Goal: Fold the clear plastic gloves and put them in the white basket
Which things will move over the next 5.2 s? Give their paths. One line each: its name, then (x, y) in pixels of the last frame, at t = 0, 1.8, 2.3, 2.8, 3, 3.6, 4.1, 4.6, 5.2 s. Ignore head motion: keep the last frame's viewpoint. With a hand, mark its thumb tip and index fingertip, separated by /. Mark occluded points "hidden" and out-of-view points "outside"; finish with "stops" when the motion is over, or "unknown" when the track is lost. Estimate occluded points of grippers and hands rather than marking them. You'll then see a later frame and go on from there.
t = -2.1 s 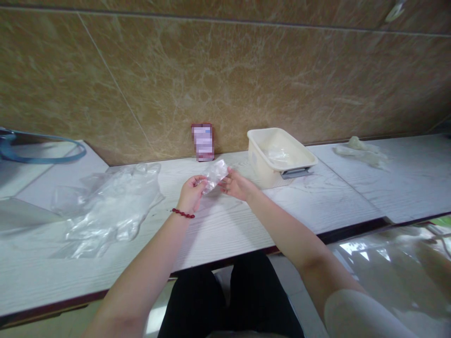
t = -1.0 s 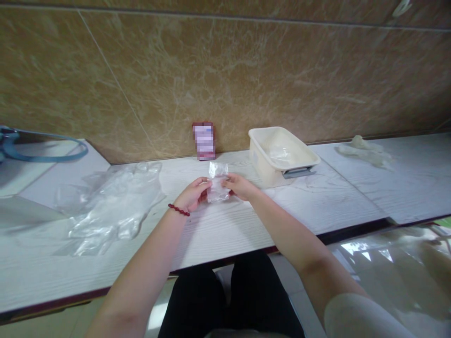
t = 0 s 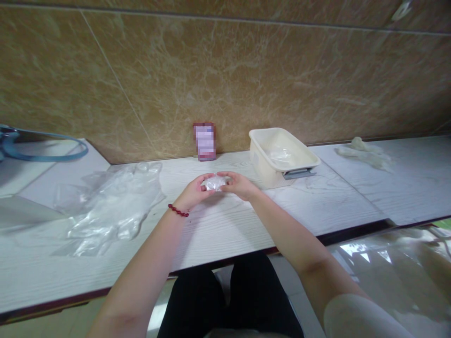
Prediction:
clear plastic glove: hidden hidden hidden hidden hidden (123, 203) (129, 209) (196, 195) (207, 192)
left hand: (217, 191)/(215, 175) (216, 187)/(220, 179) (216, 187)/(220, 180) (219, 187)/(220, 184) (189, 198)/(189, 194) (114, 210)/(114, 214) (128, 203)/(126, 201) (196, 176)/(190, 175) (194, 180)/(184, 179)

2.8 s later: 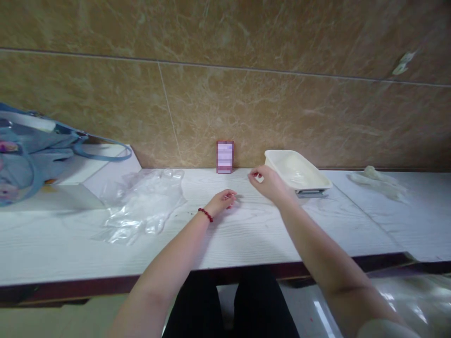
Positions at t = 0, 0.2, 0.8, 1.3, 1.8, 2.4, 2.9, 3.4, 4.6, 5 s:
clear plastic glove: hidden hidden (152, 202) (158, 207) (217, 202) (225, 202) (223, 207) (222, 208) (231, 192) (228, 183)
left hand: (236, 197)/(236, 195) (210, 204)/(209, 201) (145, 207)/(143, 211) (158, 202)/(157, 200) (219, 186)/(213, 184) (215, 189)/(204, 187) (221, 193)/(214, 185) (209, 186)/(206, 189) (223, 173)/(223, 173) (221, 168)/(218, 165)
right hand: (251, 176)/(250, 176) (230, 188)/(230, 190) (230, 192)/(231, 195) (229, 193)/(229, 195) (222, 198)/(221, 190) (235, 188)/(236, 187) (230, 195)/(231, 189) (236, 194)/(235, 196) (233, 187)/(231, 183) (238, 174)/(238, 170)

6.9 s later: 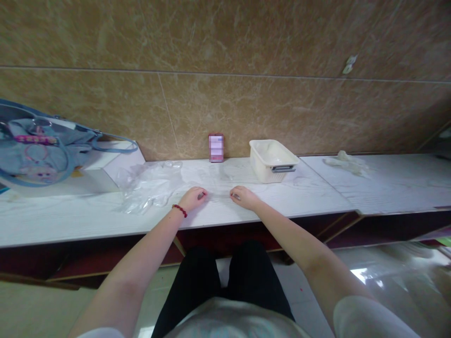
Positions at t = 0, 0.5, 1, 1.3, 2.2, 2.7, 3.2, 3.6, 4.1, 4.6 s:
clear plastic glove: (218, 185) (209, 186) (209, 182) (209, 183) (211, 185) (211, 185) (212, 186) (214, 187) (217, 186) (220, 185)
left hand: (207, 198)/(208, 197) (190, 185)/(191, 181) (189, 178)/(190, 175) (192, 183)/(192, 184) (197, 182)/(197, 179) (200, 172)/(199, 174) (201, 184)/(203, 182) (204, 189)/(205, 183) (207, 183)/(209, 178) (214, 180)/(215, 178)
right hand: (232, 197)/(230, 197) (221, 183)/(220, 177) (208, 191)/(204, 189) (208, 192)/(204, 188) (209, 192)/(205, 188) (208, 187)/(207, 180) (214, 186)/(209, 186) (221, 181)/(216, 179) (231, 182)/(225, 175) (232, 179)/(229, 174)

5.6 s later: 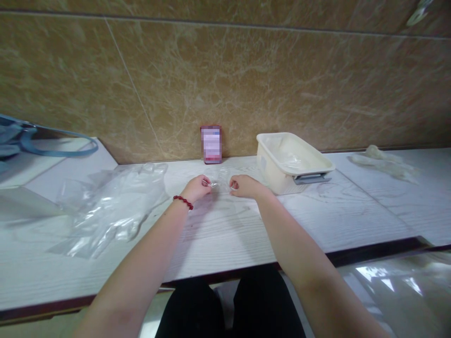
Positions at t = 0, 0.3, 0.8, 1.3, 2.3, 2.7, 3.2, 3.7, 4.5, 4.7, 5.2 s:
clear plastic glove: (220, 195) (219, 195) (219, 197) (221, 196) (219, 196) (217, 198) (214, 202) (215, 201) (212, 190) (213, 195) (217, 197)
left hand: (211, 189)/(211, 185) (211, 189)/(211, 185) (211, 184)/(212, 184) (229, 206)/(226, 190) (207, 194)/(209, 185) (177, 243)/(182, 233) (189, 235)/(192, 234) (187, 235)/(191, 233) (188, 189)/(188, 191) (191, 223)/(191, 225) (219, 195)/(217, 190)
right hand: (231, 195)/(230, 188) (233, 189)/(228, 188) (232, 190)/(226, 190) (229, 189)/(225, 186) (232, 197)/(227, 187) (233, 191)/(231, 182) (240, 222)/(238, 204) (234, 192)/(233, 186) (231, 205)/(228, 185) (244, 200)/(233, 187) (231, 194)/(230, 185)

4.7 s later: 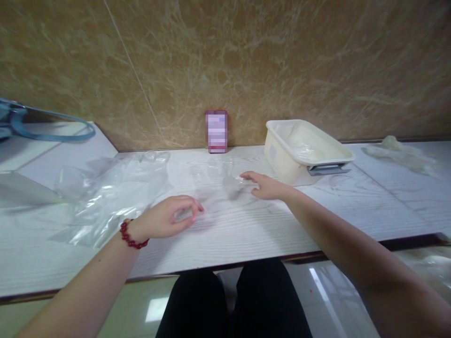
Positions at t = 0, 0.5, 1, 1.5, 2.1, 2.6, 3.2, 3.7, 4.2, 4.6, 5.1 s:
clear plastic glove: (219, 185) (223, 188) (226, 188) (227, 188) (228, 189) (226, 189) (224, 190) (223, 193) (224, 178) (218, 174) (217, 170)
left hand: (197, 214)/(197, 216) (226, 185)/(223, 180) (224, 183)/(225, 184) (227, 187)/(230, 185) (233, 193)/(234, 184) (229, 193)/(232, 183) (209, 200)/(210, 194) (203, 225)/(206, 223) (205, 175)/(205, 175) (203, 161)/(201, 160) (203, 171)/(201, 165)
right hand: (252, 191)/(240, 177) (238, 185)/(236, 175) (236, 184)/(233, 184) (237, 187)/(230, 184) (246, 189)/(234, 185) (251, 195)/(239, 190) (252, 195)/(242, 192) (253, 194)/(242, 192) (249, 199)/(243, 191) (237, 180)/(236, 182) (235, 169)/(235, 172)

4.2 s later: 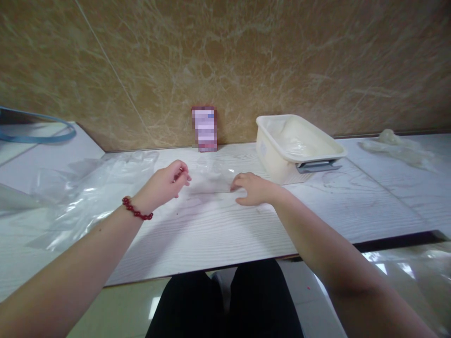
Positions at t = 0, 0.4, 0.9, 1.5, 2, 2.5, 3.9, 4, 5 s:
clear plastic glove: (209, 177) (205, 174) (205, 169) (202, 171) (202, 170) (199, 171) (206, 171) (207, 172) (214, 167)
left hand: (188, 176)/(188, 176) (188, 160)/(187, 160) (189, 171)/(189, 165) (184, 176)/(187, 174) (183, 179)/(184, 171) (183, 173)/(182, 170) (200, 180)/(198, 168) (209, 189)/(208, 176) (206, 171)/(211, 167)
right hand: (237, 199)/(231, 191) (225, 179)/(225, 182) (224, 168)/(225, 171) (220, 167)/(221, 169) (220, 166)/(222, 163) (218, 165)/(218, 166) (219, 178)/(216, 171) (221, 179)/(218, 173) (226, 160)/(223, 158)

